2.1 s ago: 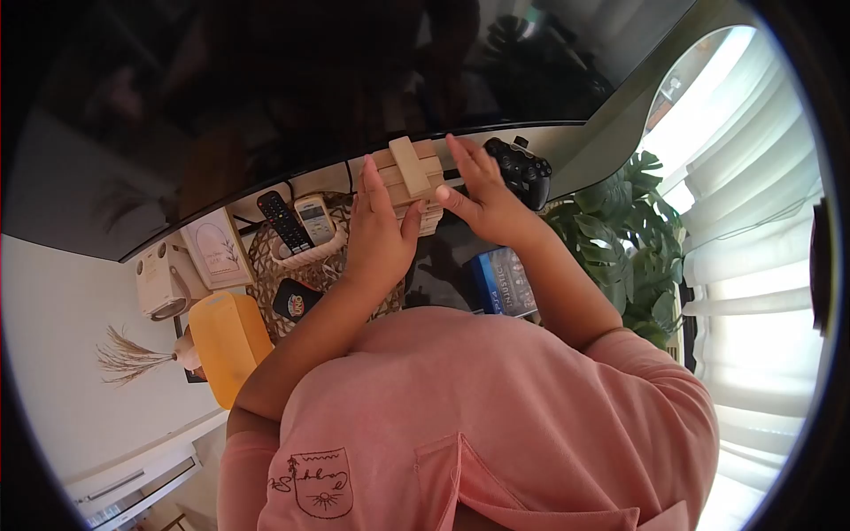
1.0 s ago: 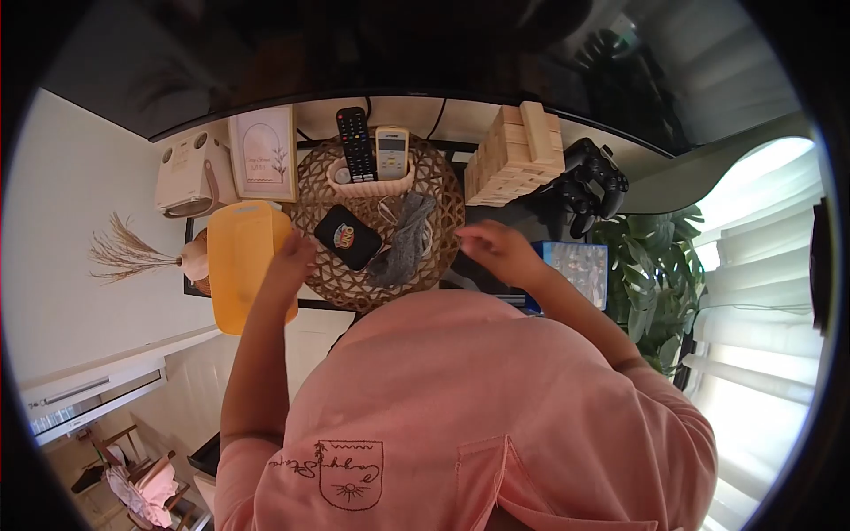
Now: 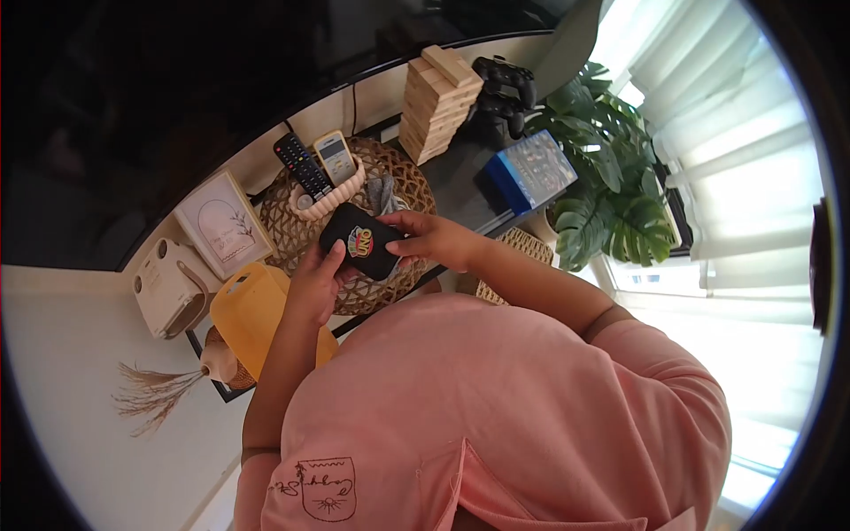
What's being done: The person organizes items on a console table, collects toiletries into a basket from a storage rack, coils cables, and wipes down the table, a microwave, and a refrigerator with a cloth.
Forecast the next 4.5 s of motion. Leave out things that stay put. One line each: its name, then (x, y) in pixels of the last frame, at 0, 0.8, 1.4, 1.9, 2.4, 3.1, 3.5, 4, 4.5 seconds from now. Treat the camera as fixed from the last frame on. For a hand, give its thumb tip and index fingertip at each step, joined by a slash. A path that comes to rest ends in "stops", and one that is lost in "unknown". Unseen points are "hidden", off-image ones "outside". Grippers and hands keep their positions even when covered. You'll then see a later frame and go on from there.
black UNO card case: (363, 242) (459, 227) (475, 145) stops
small orange box: hidden (370, 248) (348, 251) (348, 256) (439, 173) (437, 167) stops
left hand: (337, 240)/(343, 233) (392, 246)/(369, 215) (361, 258)/(340, 248) (348, 256)/(322, 246) (445, 186)/(406, 144) (438, 179)/(399, 146) (435, 176)/(400, 144) (438, 179)/(405, 145) (440, 172)/(412, 145)
right hand: (388, 250)/(376, 227) (468, 258)/(459, 215) (484, 161)/(471, 133) (481, 157)/(463, 123) (482, 160)/(468, 125) (481, 157)/(468, 125) (480, 159)/(467, 125) (482, 158)/(468, 122) (487, 155)/(470, 125)

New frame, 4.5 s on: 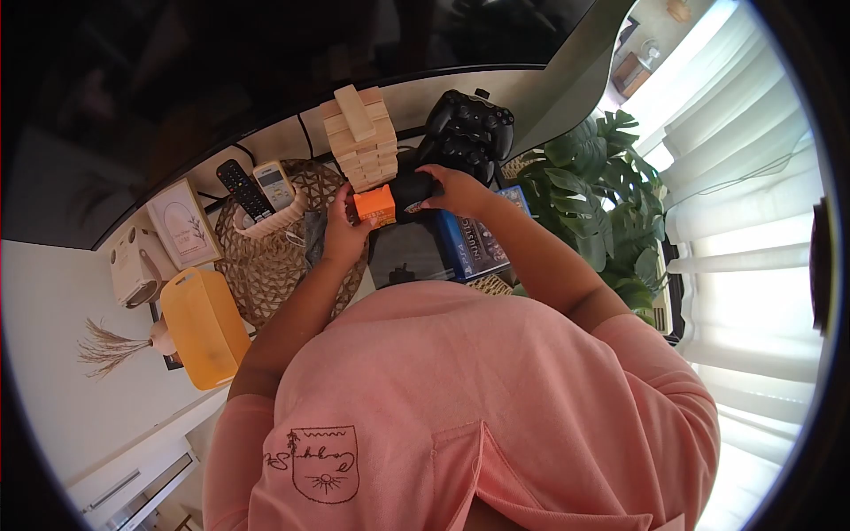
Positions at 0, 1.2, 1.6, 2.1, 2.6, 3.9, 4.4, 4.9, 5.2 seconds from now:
yellow plastic basket: (203, 325) (203, 325) (203, 325) (203, 325) (203, 325) outside (173, 522) (141, 509) (128, 472)
left hand: (372, 218)/(350, 184) (360, 221)/(341, 199) (362, 224)/(340, 195) (230, 314)/(203, 290) (215, 386)/(222, 381) outside outside/(176, 525) (158, 518)/(155, 512) (133, 492)/(131, 484)
right hand: (427, 208)/(419, 170) (414, 208)/(408, 174) (414, 211)/(409, 170) (421, 230)/(415, 212) (323, 288)/(309, 258) (203, 512)/(205, 519) (163, 518)/(158, 515) (138, 516)/(127, 513) (113, 466)/(107, 456)

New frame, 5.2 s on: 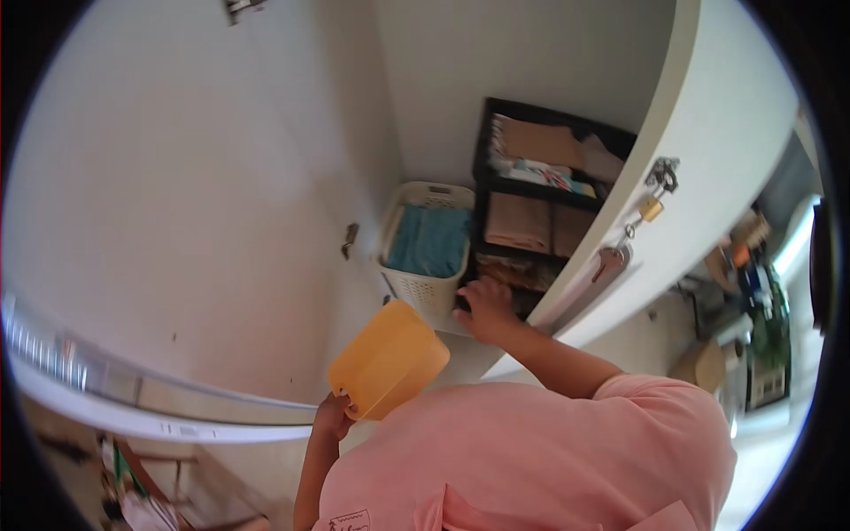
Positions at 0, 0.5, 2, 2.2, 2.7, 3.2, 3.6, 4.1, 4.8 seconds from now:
yellow plastic basket: (388, 360) (407, 318) (458, 236) (478, 244) (499, 238) (527, 237) (516, 238) (523, 236) (528, 234)
white wardrobe door: (691, 186) (711, 305) (671, 167) stops
clear plastic-wrapped roll: hidden hidden (474, 214) (542, 235) stops
bunch of mini toothpaste tubes: (534, 171) (534, 171) (534, 171) (545, 167) (546, 183) (549, 180) (520, 193) stops
left hand: (349, 398)/(350, 383) (358, 340)/(359, 322) (436, 225)/(438, 209) (436, 229)/(442, 212) (455, 221)/(467, 207) (480, 219)/(493, 208) (483, 219)/(497, 208) (483, 220)/(498, 208) (480, 216)/(493, 202)
right hand: (457, 315)/(461, 293) (501, 376)/(517, 361) (485, 189)/(480, 181) (538, 159)/(546, 141) (535, 184)/(547, 170) (552, 187)/(546, 175) (522, 198)/(515, 185) (519, 208)/(512, 196) (548, 179)/(559, 194)

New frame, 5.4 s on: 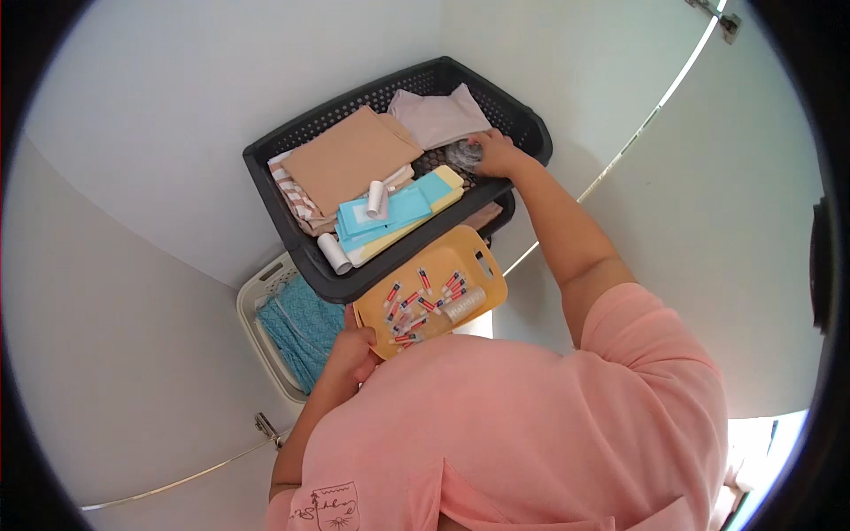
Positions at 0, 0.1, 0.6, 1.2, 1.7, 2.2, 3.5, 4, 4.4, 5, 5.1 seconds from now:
yellow plastic basket: (429, 292) (428, 293) (432, 290) (429, 293) (427, 300) (431, 297) (411, 296) (410, 297) (410, 299) (415, 304) (416, 309)
crumpled clear plastic packet: (465, 155) (461, 156) (452, 155) (462, 137) (454, 259) (402, 308) stops
stack of blue and yellow toiletry packets: (397, 212) (397, 212) (397, 212) (397, 212) (397, 212) (389, 220) (391, 225) (393, 222) (397, 218) (374, 261) (387, 314)
right hand: (468, 166)/(470, 138) (478, 175)/(468, 139) (465, 172)/(469, 151) (478, 148)/(484, 141) (468, 231)/(466, 226) (377, 226)/(359, 185) (405, 235)/(373, 203) (405, 238)/(377, 204) (409, 228)/(383, 205) (403, 250)/(382, 230) (422, 303)/(401, 287)

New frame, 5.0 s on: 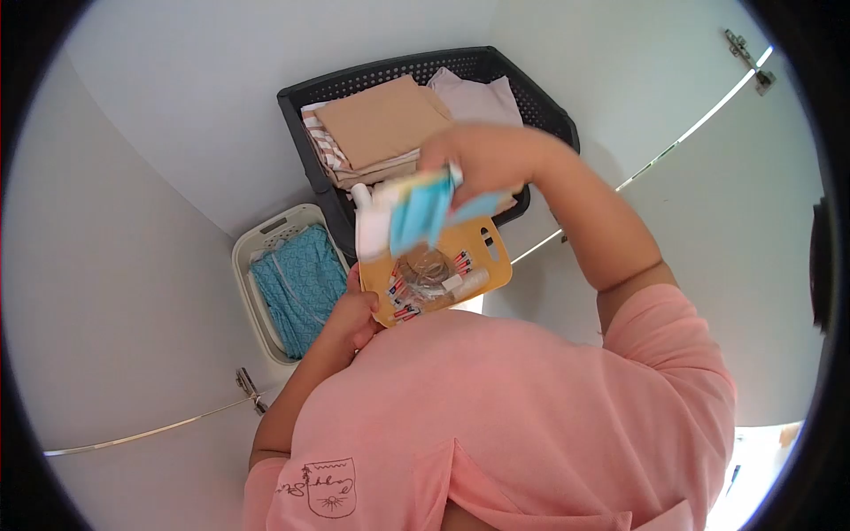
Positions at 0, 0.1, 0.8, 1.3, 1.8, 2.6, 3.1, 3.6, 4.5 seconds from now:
yellow plastic basket: (434, 272) (435, 278) (434, 276) (429, 278) (426, 285) (552, 232) (470, 144) (439, 148) (467, 168)
stack of blue and yellow toiletry packets: (425, 212) (426, 270) (428, 260) (438, 131) stops
small white roll: (361, 198) (361, 198) (361, 198) (365, 199) (450, 240) (487, 145) stops
left hand: (381, 305)/(371, 262) (386, 298)/(373, 262) (381, 313)/(378, 269) (382, 315)/(376, 271) (370, 317)/(362, 272) (496, 221)/(487, 191) (386, 133)/(392, 141) (387, 164)/(365, 156) (440, 267)/(416, 223)
right hand: (452, 209)/(433, 186) (460, 265)/(440, 246) (431, 273)/(424, 257) (374, 220)/(377, 196) (474, 255)/(473, 237) (613, 238)/(606, 246) (530, 141)/(515, 143) (491, 135)/(478, 142) (551, 384)/(547, 369)

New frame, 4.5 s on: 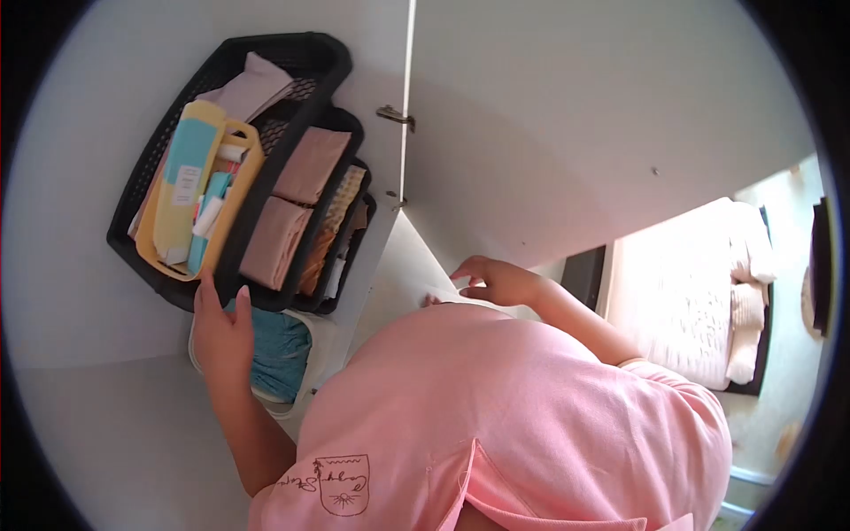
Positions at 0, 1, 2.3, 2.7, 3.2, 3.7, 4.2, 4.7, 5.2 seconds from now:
white wardrobe door: (584, 126) (479, 105) outside stops
left hand: (241, 292)/(206, 273) (483, 284)/(470, 279) (439, 81)/(426, 85) (408, 16)/(397, 21) outside outside outside outside outside
right hand: (465, 293)/(455, 278) (631, 270)/(623, 265) outside outside outside outside outside outside outside

